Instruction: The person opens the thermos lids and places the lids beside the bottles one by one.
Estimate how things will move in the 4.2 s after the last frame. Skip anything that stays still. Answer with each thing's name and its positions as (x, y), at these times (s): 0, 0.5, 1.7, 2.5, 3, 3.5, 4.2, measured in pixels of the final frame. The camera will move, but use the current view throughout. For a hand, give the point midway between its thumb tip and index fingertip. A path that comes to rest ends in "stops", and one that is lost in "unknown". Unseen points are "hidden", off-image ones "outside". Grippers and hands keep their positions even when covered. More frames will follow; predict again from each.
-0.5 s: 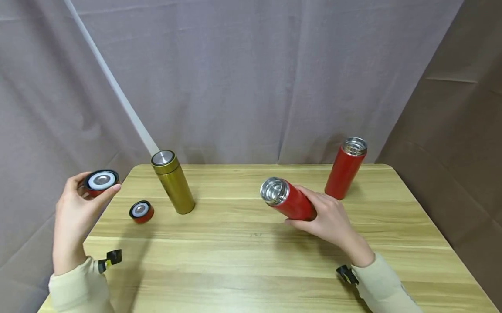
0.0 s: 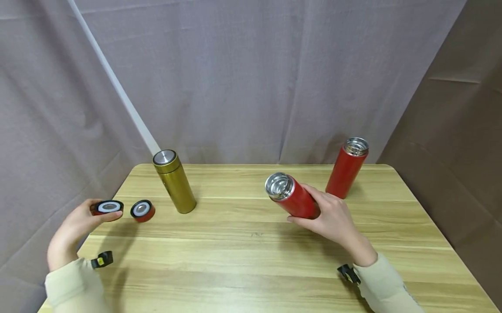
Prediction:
red thermos bottle: (295, 198) (299, 196) (320, 194) (359, 189) (364, 193) stops
red thermos lid: (108, 210) (118, 227) (133, 232) stops
left hand: (125, 208) (130, 224) (132, 220) (137, 190) (146, 187) (150, 185) (151, 172)
right hand: (302, 203) (306, 201) (326, 194) (363, 185) (370, 186) (374, 188) (403, 174)

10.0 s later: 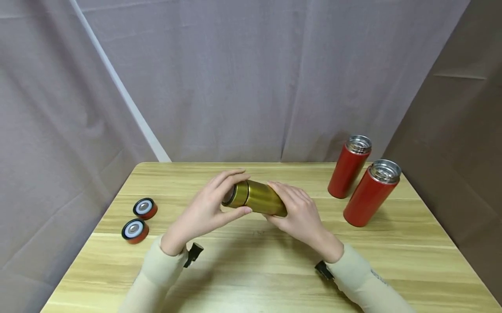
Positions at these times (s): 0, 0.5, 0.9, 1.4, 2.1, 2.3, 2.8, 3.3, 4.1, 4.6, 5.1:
gold thermos bottle: (263, 197) (265, 207) (266, 207) (267, 208) (269, 211) (267, 212) (265, 212) (264, 211) (269, 218) (273, 223) (276, 225)
gold thermos lid: (235, 194) (238, 200) (238, 203) (239, 205) (241, 208) (240, 208) (235, 206) (233, 203) (236, 214) (240, 222) (243, 224)
left hand: (258, 192) (252, 203) (251, 209) (254, 210) (256, 212) (257, 210) (252, 206) (246, 203) (245, 214) (250, 222) (253, 225)
right hand: (274, 199) (273, 207) (274, 208) (275, 208) (277, 210) (277, 212) (275, 212) (274, 211) (280, 218) (284, 222) (287, 223)

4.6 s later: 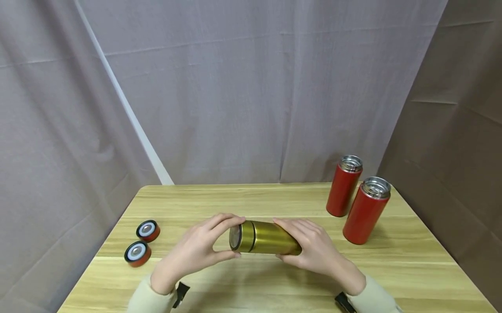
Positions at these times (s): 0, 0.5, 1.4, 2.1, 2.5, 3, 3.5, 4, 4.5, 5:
gold thermos lid: (242, 237) (245, 238) (242, 234) (235, 236) (238, 231) (238, 231) (234, 236) (233, 235) (236, 229) (232, 228)
left hand: (251, 236) (254, 239) (255, 236) (245, 232) (255, 226) (251, 231) (248, 233) (246, 227) (247, 227) (243, 226)

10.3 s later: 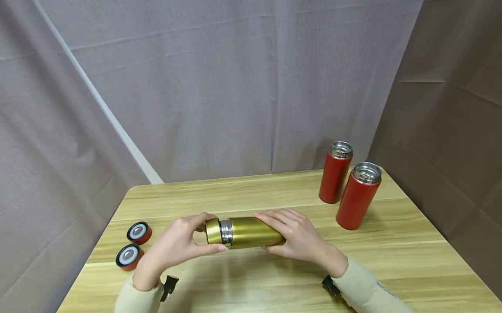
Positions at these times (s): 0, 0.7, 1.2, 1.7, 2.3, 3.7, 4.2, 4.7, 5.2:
gold thermos lid: (213, 232) (205, 229) (199, 217) (190, 213) (182, 215) (177, 228) (176, 229) (173, 229) (171, 230)
left hand: (231, 235) (222, 227) (212, 215) (204, 210) (194, 212) (189, 225) (187, 227) (183, 227) (182, 226)

